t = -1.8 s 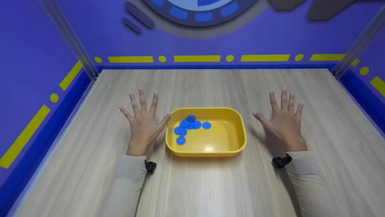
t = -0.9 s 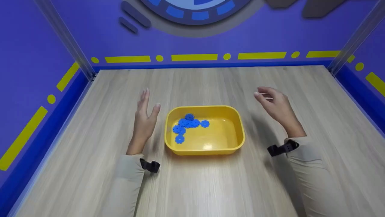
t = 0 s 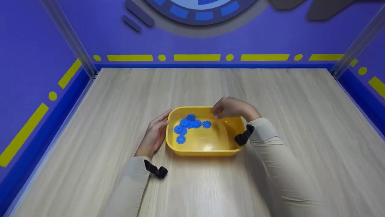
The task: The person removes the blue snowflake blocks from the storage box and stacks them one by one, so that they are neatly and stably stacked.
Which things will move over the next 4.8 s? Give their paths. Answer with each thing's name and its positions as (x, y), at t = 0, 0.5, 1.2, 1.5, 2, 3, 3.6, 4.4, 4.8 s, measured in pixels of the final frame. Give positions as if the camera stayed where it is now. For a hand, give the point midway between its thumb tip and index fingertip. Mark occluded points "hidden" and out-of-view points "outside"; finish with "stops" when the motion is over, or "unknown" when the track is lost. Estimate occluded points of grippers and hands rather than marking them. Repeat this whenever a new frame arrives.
blue snowflake block: (207, 124) (206, 125) (204, 129) (205, 131) (205, 131) (213, 120) (230, 112) (254, 113) (258, 119)
right hand: (216, 118) (209, 126) (208, 133) (209, 133) (208, 131) (216, 121) (234, 113) (260, 114) (264, 120)

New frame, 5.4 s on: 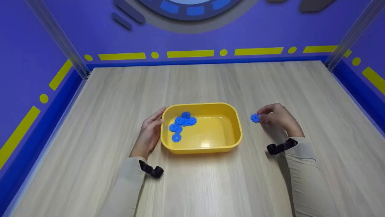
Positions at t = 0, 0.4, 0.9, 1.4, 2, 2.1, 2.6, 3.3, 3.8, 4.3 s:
blue snowflake block: (192, 121) (192, 121) (192, 121) (192, 121) (192, 121) (192, 121) (192, 121) (191, 122) (192, 124) (197, 129)
right hand: (260, 119) (261, 117) (258, 107) (245, 101) (221, 104) (214, 106) (200, 116) (193, 123) (194, 126) (196, 131)

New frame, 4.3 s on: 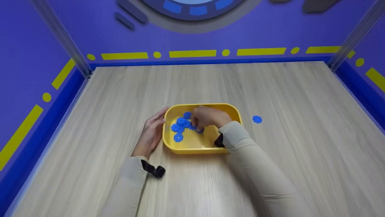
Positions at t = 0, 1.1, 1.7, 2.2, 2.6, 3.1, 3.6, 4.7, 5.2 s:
blue snowflake block: (199, 129) (201, 123) (211, 116) (225, 111) (237, 110) (250, 111) (255, 115) (258, 118) (257, 119)
right hand: (198, 131) (202, 123) (214, 116) (229, 111) (241, 110) (256, 112) (261, 115) (263, 120) (263, 119)

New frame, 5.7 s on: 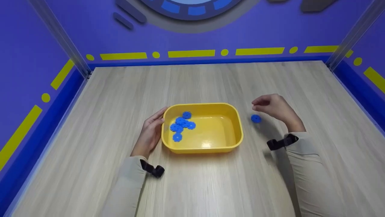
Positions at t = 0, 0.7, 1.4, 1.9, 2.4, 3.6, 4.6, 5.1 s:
blue snowflake block: (191, 125) (191, 125) (191, 125) (190, 126) (189, 127) (191, 128) (199, 120) (213, 112)
right hand: (255, 108) (220, 107) (198, 120) (191, 127) (191, 129) (191, 128) (200, 119) (215, 112)

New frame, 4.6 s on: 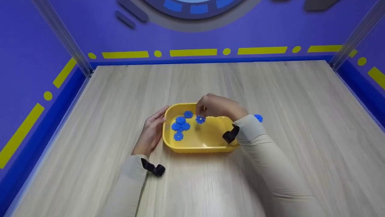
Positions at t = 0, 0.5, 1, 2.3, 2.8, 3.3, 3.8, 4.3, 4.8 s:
blue snowflake block: (200, 119) (215, 111) (230, 107) (254, 113) (257, 115) (258, 117) stops
right hand: (201, 119) (216, 111) (233, 106) (259, 113) (262, 114) (263, 116) (263, 118) (262, 114) (256, 107)

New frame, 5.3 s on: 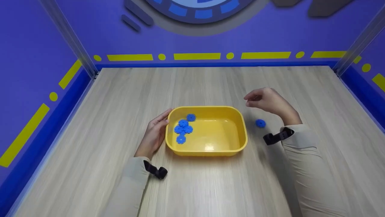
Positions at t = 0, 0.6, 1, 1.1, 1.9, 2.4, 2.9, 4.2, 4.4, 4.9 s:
blue snowflake block: (191, 118) (191, 118) (191, 118) (191, 118) (191, 122) (191, 127) (194, 131) (203, 122) (208, 119) (224, 114)
right hand: (247, 105) (223, 106) (209, 112) (206, 114) (193, 126) (194, 130) (197, 134) (205, 122) (210, 120) (226, 114)

